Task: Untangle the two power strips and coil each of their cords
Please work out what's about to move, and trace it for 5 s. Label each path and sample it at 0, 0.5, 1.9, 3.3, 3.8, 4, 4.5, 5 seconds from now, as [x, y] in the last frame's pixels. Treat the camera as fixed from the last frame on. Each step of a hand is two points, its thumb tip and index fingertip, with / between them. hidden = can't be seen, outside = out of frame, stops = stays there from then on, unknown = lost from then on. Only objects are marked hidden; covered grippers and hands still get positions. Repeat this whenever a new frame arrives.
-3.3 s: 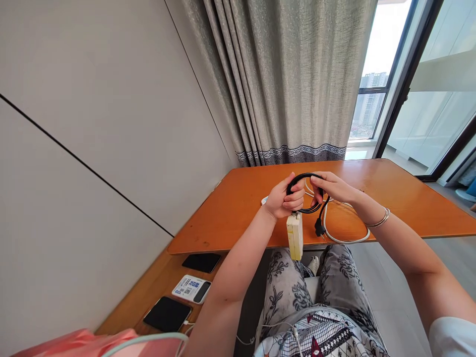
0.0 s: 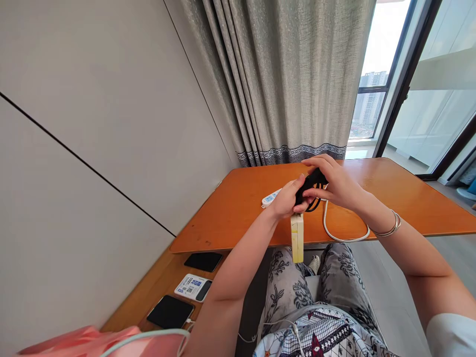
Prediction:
cream power strip with black cord: [297, 235] [304, 233] [305, 213] [319, 193] stops
left hand: [305, 172]/[307, 197] [310, 169]/[312, 195] [283, 158]/[283, 177] [307, 183]/[312, 193] [311, 184]/[314, 190] [315, 193]/[312, 183] [320, 198]/[315, 188] [318, 198]/[313, 186]
right hand: [302, 192]/[300, 165] [305, 176]/[311, 163] [318, 235]/[310, 210] [318, 187]/[311, 187] [317, 185]/[314, 184] [319, 182]/[316, 182] stops

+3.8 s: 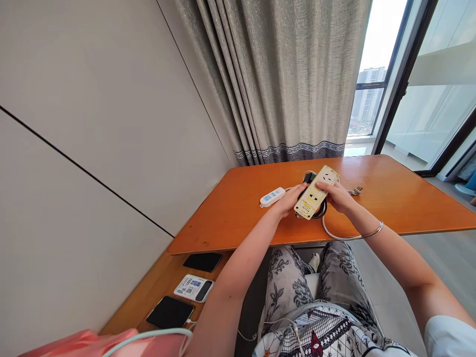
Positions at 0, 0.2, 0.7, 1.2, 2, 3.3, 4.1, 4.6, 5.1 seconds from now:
cream power strip with black cord: [317, 192] [319, 190] [320, 191] [320, 191] [320, 192] [335, 175] [359, 164] stops
left hand: [309, 183]/[312, 189] [313, 192]/[310, 182] [318, 197]/[313, 187] [316, 197]/[311, 185] [307, 186]/[310, 186] [297, 184]/[305, 187] [301, 197]/[301, 200] stops
right hand: [315, 184]/[312, 183] [317, 181]/[314, 181] [320, 183]/[317, 183] [320, 183]/[318, 183] [319, 184]/[316, 182] [337, 168]/[339, 168] [361, 160]/[363, 161] unknown

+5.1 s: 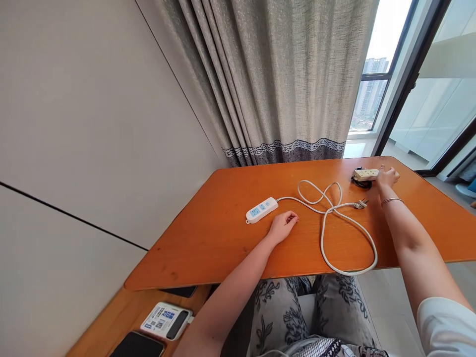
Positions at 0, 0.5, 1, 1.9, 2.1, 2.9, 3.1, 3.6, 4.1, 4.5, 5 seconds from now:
cream power strip with black cord: [367, 176] [375, 184] stops
white and blue power strip with white cord: [262, 210] [262, 210] [258, 215] [278, 217] [290, 230] [279, 220] [277, 214] [296, 240] [302, 272] [298, 251] [297, 238]
left hand: [296, 218]/[298, 221] [293, 221]/[298, 218] [288, 211]/[292, 203] [264, 177]/[268, 187] [278, 185]/[284, 192] [241, 177]/[240, 193] [263, 183]/[259, 195] [310, 220]/[307, 222] [274, 200]/[274, 228] [231, 186]/[246, 213] [236, 187]/[262, 213]
right hand: [381, 164]/[385, 165] [311, 198]/[310, 192] [345, 195]/[341, 193] [377, 204]/[369, 198] [327, 222]/[331, 183] [318, 229]/[315, 231] [320, 226]/[317, 220] [305, 231]/[298, 217] [313, 224]/[314, 215] [316, 251]/[310, 251] [331, 247]/[315, 231]

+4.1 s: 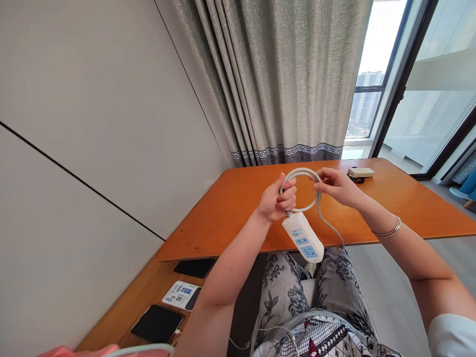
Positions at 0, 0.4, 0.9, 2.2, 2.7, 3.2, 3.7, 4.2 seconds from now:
white and blue power strip with white cord: [303, 236] [299, 225] [299, 215] [301, 239] [300, 235] [299, 235] [303, 239] [302, 241]
left hand: [285, 169]/[284, 190] [258, 160]/[266, 178] [262, 158]/[277, 177] [300, 175]/[302, 196] [300, 177]/[303, 195] [305, 180]/[307, 197] [302, 181]/[302, 195] [306, 183]/[305, 196]
right hand: [310, 185]/[311, 184] [313, 216]/[309, 219] [325, 215]/[313, 206] [313, 198]/[308, 188] [314, 197]/[309, 186] [324, 182]/[318, 186] [316, 183]/[309, 181] [321, 179]/[323, 194]

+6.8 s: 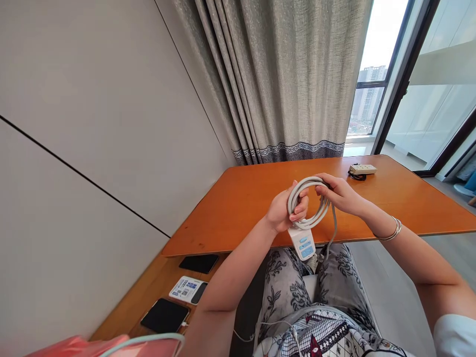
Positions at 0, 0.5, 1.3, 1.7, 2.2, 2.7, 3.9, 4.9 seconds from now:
white and blue power strip with white cord: [302, 241] [301, 238] [306, 238] [302, 232] [303, 236] [305, 226] [303, 239] [297, 213]
left hand: [298, 178]/[299, 197] [304, 183]/[303, 196] [307, 182]/[303, 199] [302, 179]/[298, 195] [303, 180]/[303, 193] [281, 171]/[282, 187] [302, 202]/[300, 208] [286, 172]/[282, 189]
right hand: [314, 187]/[307, 183] [317, 185]/[315, 191] [328, 166]/[323, 179] [327, 172]/[317, 181] [321, 178]/[316, 189] [318, 191]/[308, 196] [319, 187]/[316, 189] [314, 209]/[314, 191]

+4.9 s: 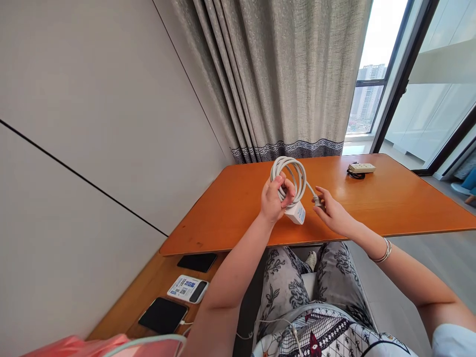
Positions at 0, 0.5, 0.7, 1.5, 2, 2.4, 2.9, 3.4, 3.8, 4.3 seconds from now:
white and blue power strip with white cord: [295, 212] [300, 214] [302, 217] [315, 220] [324, 205] [321, 222] [301, 230] [302, 237] [305, 228] [316, 216]
left hand: [285, 171]/[281, 187] [286, 174]/[282, 188] [275, 169]/[274, 182] [266, 170]/[264, 180] [271, 173]/[271, 184] [273, 172]/[270, 183] [297, 185]/[290, 195] [300, 192]/[292, 200] [296, 193]/[289, 200] [311, 177]/[309, 192]
right hand: [313, 207]/[312, 190] [302, 227]/[309, 204] [298, 233]/[307, 207] [309, 248]/[300, 203] [322, 205]/[318, 192] [304, 223]/[311, 200] [331, 205]/[321, 172] [317, 195]/[309, 197] [319, 181]/[310, 187] [310, 184]/[306, 181]

